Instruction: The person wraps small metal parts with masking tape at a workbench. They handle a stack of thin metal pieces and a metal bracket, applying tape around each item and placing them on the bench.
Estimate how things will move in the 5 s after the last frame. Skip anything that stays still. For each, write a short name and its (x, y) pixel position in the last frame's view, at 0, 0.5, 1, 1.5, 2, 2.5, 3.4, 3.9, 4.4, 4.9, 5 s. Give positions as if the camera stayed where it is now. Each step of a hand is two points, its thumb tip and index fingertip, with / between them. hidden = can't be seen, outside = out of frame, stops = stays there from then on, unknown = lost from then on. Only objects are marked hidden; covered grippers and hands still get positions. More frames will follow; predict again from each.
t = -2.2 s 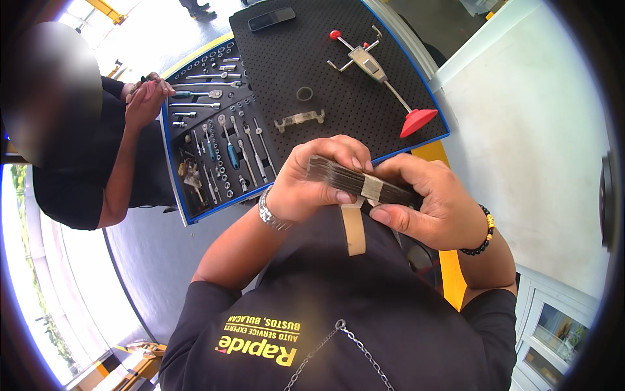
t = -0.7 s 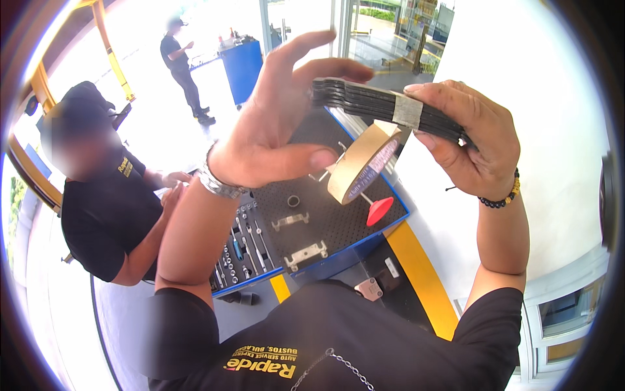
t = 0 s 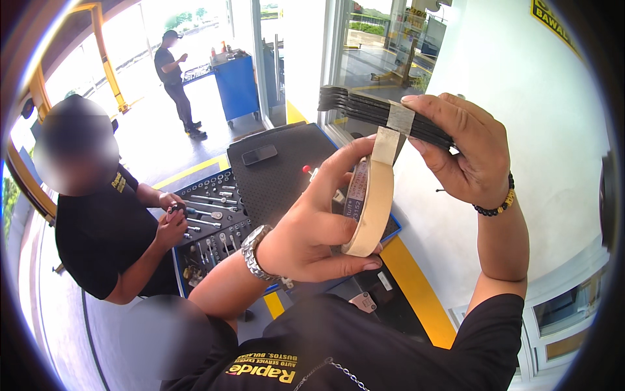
taped stack of thin metal pieces: (389, 115) (384, 127) (384, 140) (383, 139) (398, 147) (432, 145) (455, 162) (455, 155) (434, 173) (361, 176) (352, 177)
masking tape roll: (369, 207) (370, 237) (373, 247) (383, 237) (392, 249) (421, 241) (435, 232) (461, 271) (441, 275) (398, 231) (372, 215)
left hand: (375, 271)/(369, 249) (363, 302)/(364, 280) (366, 312)/(366, 284) (319, 333)/(360, 259) (340, 323)/(364, 267) (370, 209)/(345, 129) (420, 181)/(459, 181) (437, 196)/(467, 184) (419, 193)/(443, 152) (373, 203)/(376, 162) (360, 206)/(367, 170)
right hand: (410, 139)/(405, 98) (403, 155)/(398, 107) (403, 168)/(398, 124) (402, 165)/(399, 118) (412, 181)/(416, 126) (437, 184)/(452, 131) (443, 202)/(462, 138) (442, 184)/(472, 139) (438, 185)/(457, 153) (393, 200)/(394, 182) (378, 195)/(379, 180)

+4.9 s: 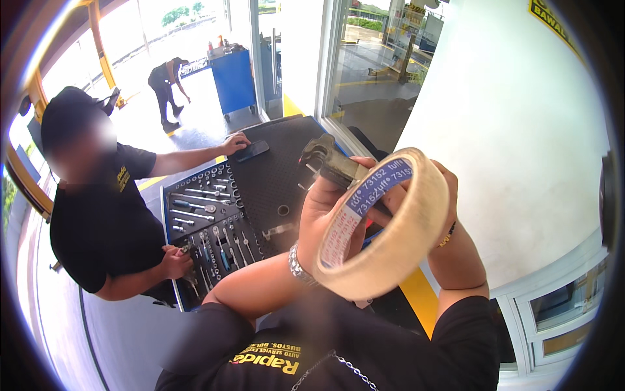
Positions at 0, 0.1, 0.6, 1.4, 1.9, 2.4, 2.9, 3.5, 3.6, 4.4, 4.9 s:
taped stack of thin metal pieces: (344, 171) (335, 172) (322, 215) (291, 249) (297, 256) (293, 258) (281, 257) (278, 265) (275, 269) (268, 276) (266, 274)
masking tape roll: (381, 225) (356, 209) (312, 188) (312, 227) (333, 220) (338, 216) (317, 218) (296, 239) (292, 243) (287, 252) (289, 251)
left hand: (355, 198)/(358, 157) (343, 201)/(350, 165) (314, 205)/(320, 193) (291, 252)/(298, 238) (294, 262)/(304, 247) (282, 269)/(297, 244) (267, 261)/(286, 239) (268, 265)/(280, 256) (268, 267)/(279, 260) (262, 259)/(274, 256) (260, 260)/(268, 259)
right hand: (377, 194)/(376, 176) (362, 190)/(362, 174) (330, 214)/(328, 198) (304, 262)/(328, 184) (307, 247)/(354, 179) (309, 235)/(359, 179) (291, 241)/(333, 184) (288, 256)/(289, 215) (286, 261)/(283, 220) (272, 264)/(286, 232) (272, 263)/(298, 229)

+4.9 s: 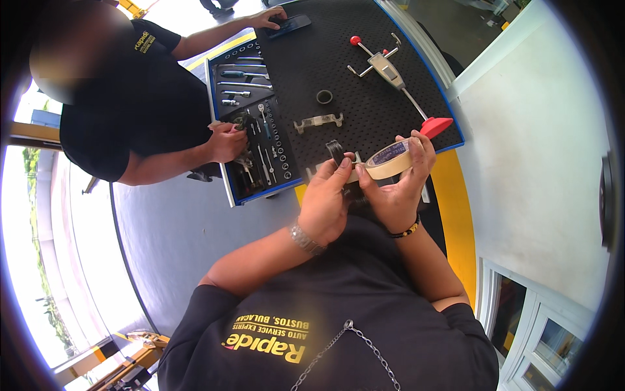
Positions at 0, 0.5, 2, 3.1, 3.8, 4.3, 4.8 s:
taped stack of thin metal pieces: (347, 176) (353, 172) (358, 174) (347, 192) (348, 203) (342, 208) (324, 215)
masking tape roll: (391, 159) (398, 151) (397, 158) (375, 215) (383, 228) hidden hidden
left hand: (345, 159)/(351, 155) (346, 159)/(354, 152) (362, 175)/(367, 142) (341, 213)/(347, 175) (352, 219)/(358, 199) (347, 223)/(351, 207) (329, 227)/(334, 208)
right hand: (361, 166)/(413, 137) (366, 161)/(424, 129) (378, 169)/(414, 136) (363, 215)/(346, 209) (353, 217)/(344, 218) (346, 225)/(339, 228) (332, 230)/(331, 224)

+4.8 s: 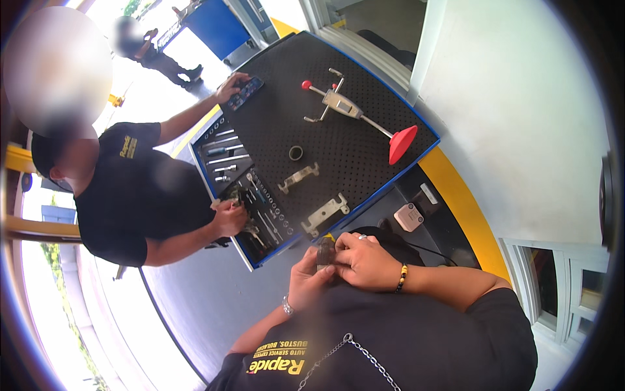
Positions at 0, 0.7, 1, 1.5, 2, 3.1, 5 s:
taped stack of thin metal pieces: (325, 258) (292, 232) (290, 242) (285, 247) (300, 251) (325, 253) (327, 243)
stacked silver metal brackets: (325, 214) (325, 214) (325, 214) (323, 216) (315, 217) (319, 259) (322, 248)
left hand: (333, 267)/(333, 249) (290, 228)/(295, 218) (288, 236)/(296, 228) (272, 247)/(281, 233) (291, 248)/(297, 240) (319, 252)/(318, 231) (313, 234)/(324, 223)
right hand: (335, 269)/(334, 263) (343, 169)/(346, 167) (340, 165)/(339, 137) (340, 213)/(321, 205) (335, 209)/(317, 204) (337, 246)/(327, 259) (341, 231)/(323, 247)

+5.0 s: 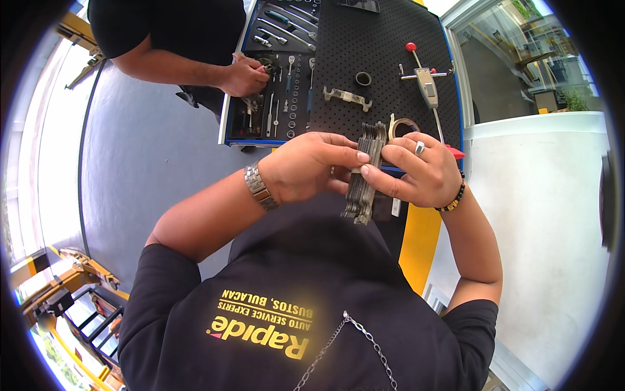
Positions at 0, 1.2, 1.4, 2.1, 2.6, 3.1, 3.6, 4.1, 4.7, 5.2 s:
taped stack of thin metal pieces: (360, 172) (351, 181) (356, 183) (367, 184) (375, 186) (375, 182) (352, 178) (343, 178) (356, 185) (355, 174)
stacked silver metal brackets: (372, 173) (367, 181) (371, 186) (379, 185) (387, 187) (386, 183) (364, 184) (352, 184) (368, 187) (408, 183)
left hand: (362, 154)/(362, 153) (347, 171)/(363, 168) (355, 174)/(365, 169) (370, 188)/(370, 168) (380, 189)/(376, 168) (380, 177)/(376, 163) (343, 168)/(357, 156) (330, 168)/(361, 155) (346, 185)/(350, 161) (355, 165)/(355, 155)
right hand: (382, 173)/(365, 173) (344, 242)/(360, 134) (346, 236)/(359, 142) (345, 238)/(405, 146) (351, 238)/(410, 151) (350, 233)/(400, 148) (339, 220)/(354, 133) (333, 221)/(333, 136) (345, 232)/(356, 157) (393, 233)/(420, 153)

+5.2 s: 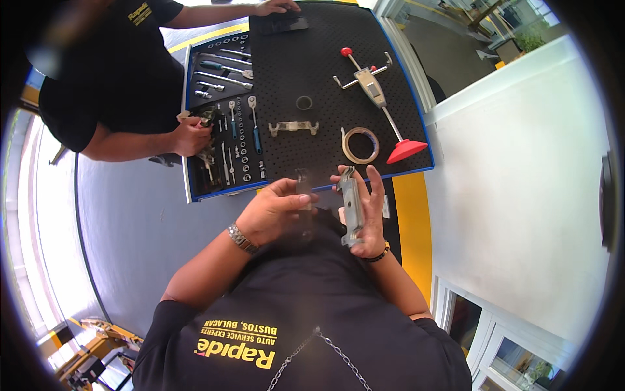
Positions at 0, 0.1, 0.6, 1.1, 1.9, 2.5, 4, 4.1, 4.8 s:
taped stack of thin metal pieces: (305, 207) (299, 188) (294, 152) stops
stacked silver metal brackets: (352, 206) (372, 204) (400, 210) (400, 200) (359, 189) (317, 195) (335, 199) (337, 203) (347, 209)
single silver metal bracket: hidden hidden hidden hidden hidden hidden (361, 193) (357, 197) (368, 214)
left hand: (306, 197)/(307, 185) (306, 187)/(304, 171) (293, 161)/(302, 143) (339, 188)/(355, 159) (341, 189)/(341, 173) (316, 196)/(327, 182) (336, 211)/(344, 181) (335, 211)/(345, 184) (343, 210)/(356, 197)
right hand: (353, 257)/(369, 164) (385, 242)/(383, 164) (404, 245)/(409, 180) (429, 228)/(400, 164) (342, 247)/(375, 143) (309, 261)/(317, 143) (360, 188)/(359, 173) (351, 195)/(356, 177) (369, 205)/(371, 197)

